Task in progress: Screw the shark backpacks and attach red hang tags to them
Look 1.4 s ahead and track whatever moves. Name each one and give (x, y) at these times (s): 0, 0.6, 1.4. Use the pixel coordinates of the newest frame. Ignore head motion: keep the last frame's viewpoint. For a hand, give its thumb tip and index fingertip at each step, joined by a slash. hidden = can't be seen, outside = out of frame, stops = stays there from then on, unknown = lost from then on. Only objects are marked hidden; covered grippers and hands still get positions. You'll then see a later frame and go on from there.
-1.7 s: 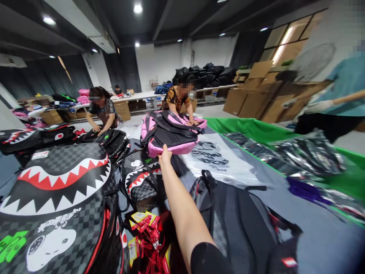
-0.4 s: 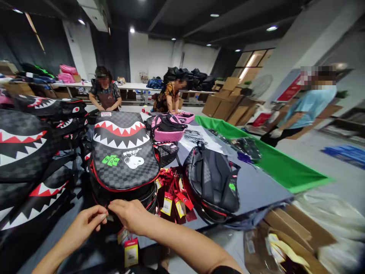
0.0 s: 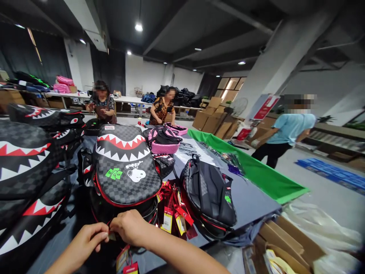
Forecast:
left hand: (111, 230)/(108, 239) (108, 226)/(106, 232) (105, 225)/(105, 224)
right hand: (111, 230)/(109, 229) (109, 226)/(110, 223) (109, 222)/(111, 223)

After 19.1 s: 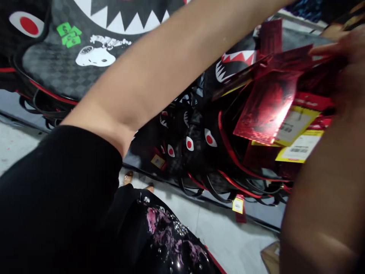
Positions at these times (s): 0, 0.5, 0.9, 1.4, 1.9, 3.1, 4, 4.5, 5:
red hang tag with yellow label: hidden (156, 147) (158, 155) (150, 170) (157, 170) (169, 174) hidden hidden hidden

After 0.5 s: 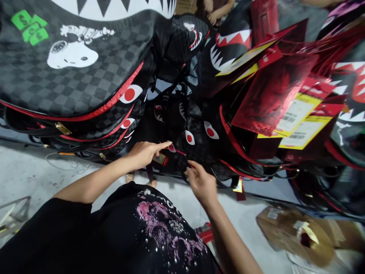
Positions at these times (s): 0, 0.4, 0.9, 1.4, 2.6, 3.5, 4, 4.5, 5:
red hang tag with yellow label: (161, 158) (160, 158) (154, 174) (161, 174) (175, 176) hidden hidden hidden hidden
left hand: (153, 151)/(170, 144) (158, 157)/(164, 158) (173, 168)/(173, 169) (165, 167)/(168, 166) (173, 177)/(174, 179) (174, 177)/(172, 178) (172, 176)/(172, 176) (174, 176)/(173, 176) (177, 176)/(176, 177)

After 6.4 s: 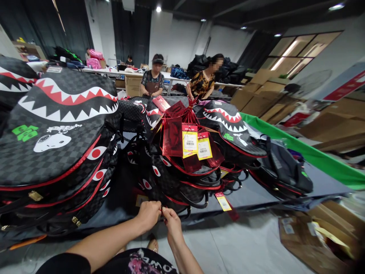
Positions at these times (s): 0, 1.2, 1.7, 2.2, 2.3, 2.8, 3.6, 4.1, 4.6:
red hang tag with yellow label: hidden hidden hidden hidden (135, 184) (144, 199) (152, 208) (166, 200) (154, 192)
left hand: (159, 211)/(160, 212) (177, 111)/(177, 109) (176, 107)/(176, 108) (145, 131)/(150, 127) (139, 162)/(145, 161) (147, 188)/(151, 189) (159, 202)/(167, 192) (163, 200)/(166, 206) (168, 197)/(169, 199)
right hand: (163, 207)/(163, 212) (187, 106)/(189, 106) (186, 106)/(187, 106) (201, 109)/(202, 104) (213, 138)/(206, 135) (175, 198)/(173, 192) (181, 201)/(181, 206) (169, 199)/(173, 203) (170, 194)/(173, 197)

